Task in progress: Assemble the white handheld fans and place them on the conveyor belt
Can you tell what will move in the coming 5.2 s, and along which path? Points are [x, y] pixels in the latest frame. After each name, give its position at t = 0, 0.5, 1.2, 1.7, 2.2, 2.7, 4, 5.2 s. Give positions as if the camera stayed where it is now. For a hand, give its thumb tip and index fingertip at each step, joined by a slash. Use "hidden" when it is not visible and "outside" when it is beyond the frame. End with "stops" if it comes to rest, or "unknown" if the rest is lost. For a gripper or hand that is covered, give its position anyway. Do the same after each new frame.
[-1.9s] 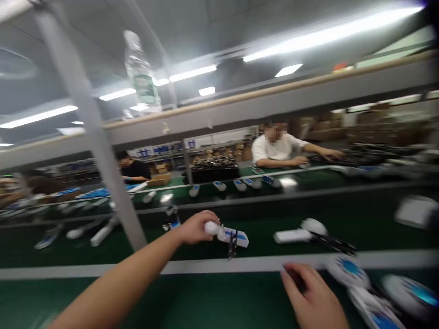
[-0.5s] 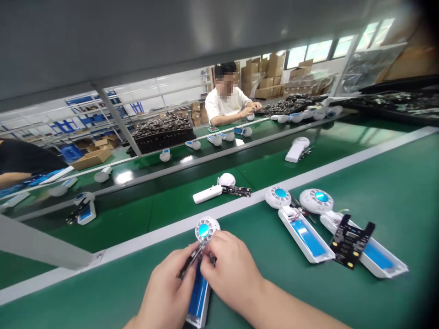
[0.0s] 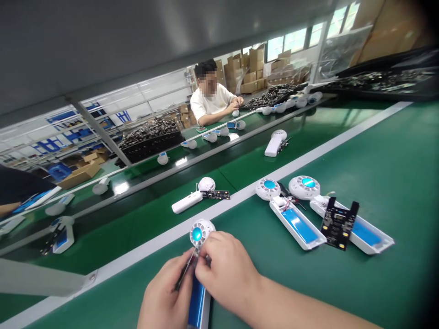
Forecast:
white handheld fan with blue battery: [200, 274] [199, 275] [107, 214] [12, 264] [12, 264] [12, 264] hidden hidden
white handheld fan with blue battery: [193, 196] [193, 196] [193, 196] [137, 229] [189, 266] [194, 285] [196, 280] [109, 219]
left hand: [191, 269]/[197, 253] [190, 276]/[199, 254] [119, 207]/[101, 198] [145, 236]/[146, 235] [196, 297]/[199, 281] [179, 260]/[185, 242] [192, 277]/[199, 259] [125, 213]/[114, 204]
right hand: [207, 257]/[207, 265] [203, 259]/[204, 270] [207, 241]/[203, 239] [210, 244]/[206, 248] [205, 251]/[202, 264] [207, 250]/[201, 259] [211, 262]/[208, 268] [207, 247]/[201, 242]

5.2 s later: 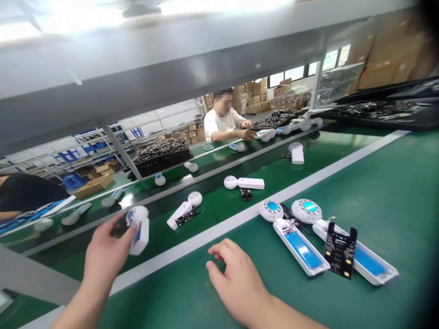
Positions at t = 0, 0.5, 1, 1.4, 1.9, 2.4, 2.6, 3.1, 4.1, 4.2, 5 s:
white handheld fan with blue battery: [139, 229] [75, 250] [75, 250] [75, 250] [75, 250] [75, 250] [75, 250] [75, 250] hidden hidden hidden
white handheld fan with blue battery: [185, 210] [174, 208] [190, 254] [201, 287] [198, 287] [204, 288] [206, 287] [209, 288] [132, 207] [125, 200] [125, 200]
white handheld fan with blue battery: [244, 183] [244, 183] [244, 183] [244, 183] [244, 183] [244, 183] [244, 183] [244, 183] [244, 183] [244, 183] [193, 261]
left hand: [141, 225]/[131, 216] [178, 211]/[175, 205] [191, 239]/[196, 244] [197, 272]/[194, 256] [198, 273]/[198, 259] [201, 275]/[209, 267] [200, 277]/[210, 268] [203, 283]/[214, 271] unknown
right hand: [214, 265]/[209, 259] [215, 265]/[209, 264] [214, 253]/[211, 255] [215, 265]/[208, 272] [211, 270]/[206, 277] [215, 271]/[213, 281] [216, 273]/[215, 282] [215, 277]/[214, 283] [209, 265]/[205, 260] [209, 269]/[204, 264] [218, 250]/[216, 239]

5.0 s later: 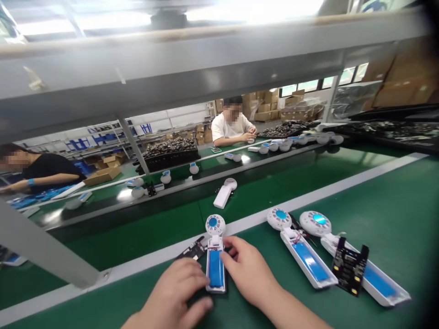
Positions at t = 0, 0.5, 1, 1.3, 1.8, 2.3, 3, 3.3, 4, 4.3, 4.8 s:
white handheld fan with blue battery: [215, 254] [212, 255] [214, 259] [216, 258] [211, 267] [214, 265] [220, 265] [220, 266] [131, 236] stops
white handheld fan with blue battery: [225, 193] [225, 193] [225, 193] [225, 193] [225, 193] [225, 193] [225, 193] [225, 193] [142, 219] [146, 222] [201, 277]
left hand: [207, 305]/[212, 281] [193, 249]/[188, 255] [209, 255]/[202, 253] [210, 258]/[202, 253] [205, 254]/[210, 259] [208, 257]/[214, 255] [208, 264]/[220, 250] [208, 266]/[221, 251] [154, 210]/[148, 204] [154, 221]/[152, 221] [206, 266]/[205, 275]
right hand: [225, 251]/[222, 240] [222, 238]/[221, 244] [221, 243]/[217, 249] [221, 239]/[217, 243] [216, 256]/[211, 259] [219, 260]/[215, 264] [220, 259]/[219, 266] [220, 257]/[220, 268] [222, 250]/[216, 245] [221, 249]/[215, 249] [221, 266]/[212, 258]

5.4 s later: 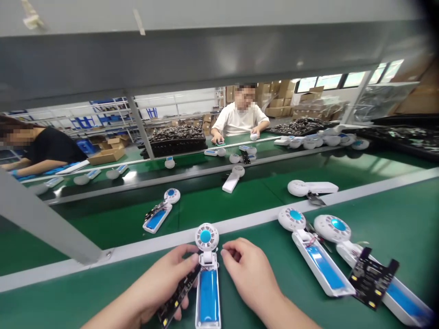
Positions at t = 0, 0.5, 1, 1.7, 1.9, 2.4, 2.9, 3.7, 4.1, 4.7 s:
white handheld fan with blue battery: [208, 276] [210, 274] [209, 280] [223, 282] [222, 283] [226, 281] [231, 280] [224, 277] [183, 190] [183, 190]
white handheld fan with blue battery: [233, 179] [233, 179] [233, 179] [233, 179] [233, 179] [233, 179] [233, 179] [233, 179] [152, 192] [166, 250]
left hand: [206, 263]/[204, 253] [196, 271]/[206, 251] [203, 261]/[210, 254] [207, 269]/[215, 265] [206, 268]/[214, 265] [207, 271]/[216, 266] [208, 280]/[221, 270] [206, 268]/[210, 264] [160, 183]/[159, 179] [160, 241]/[167, 252]
right hand: [225, 253]/[218, 254] [216, 255]/[209, 260] [214, 262]/[209, 272] [219, 266]/[218, 280] [219, 267]/[212, 276] [222, 268]/[223, 283] [222, 269]/[224, 285] [222, 272]/[218, 277] [220, 266]/[215, 262] [219, 259]/[216, 242]

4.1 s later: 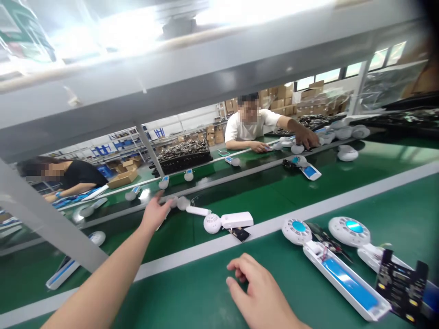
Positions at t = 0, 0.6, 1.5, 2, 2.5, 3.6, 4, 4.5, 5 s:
white handheld fan with blue battery: [165, 210] [181, 267] [213, 295] [215, 298] [216, 304] [222, 304] [179, 210] [173, 209] [173, 209]
white handheld fan with blue battery: [228, 221] [228, 221] [228, 221] [228, 221] [228, 221] [228, 221] [128, 267] [155, 240] [224, 290]
left hand: [171, 201]/[170, 197] [175, 258]/[182, 269] [204, 293]/[209, 274] [209, 296]/[211, 279] [210, 300]/[220, 286] [213, 313]/[225, 290] [164, 231]/[159, 215] [162, 246]/[151, 243] [207, 295]/[213, 294]
right hand: [234, 280]/[228, 277] [232, 273]/[228, 256] [223, 275]/[217, 281] [221, 287]/[214, 297] [221, 292]/[224, 314] [223, 296]/[224, 315] [228, 282]/[221, 275] [235, 269]/[229, 264] [232, 280]/[217, 269]

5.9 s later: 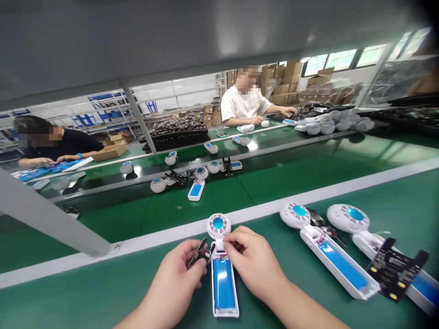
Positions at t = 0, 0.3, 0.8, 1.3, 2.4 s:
white handheld fan with blue battery: [222, 265] [219, 277] [221, 279] [223, 279] [209, 261]
left hand: [208, 261]/[212, 250] [209, 259]/[216, 253] [215, 266]/[223, 259] [215, 268]/[224, 258] [204, 241]/[208, 230]
right hand: [228, 244]/[221, 248] [224, 259]/[218, 268] [225, 263]/[221, 275] [225, 263]/[221, 276] [224, 256]/[220, 257]

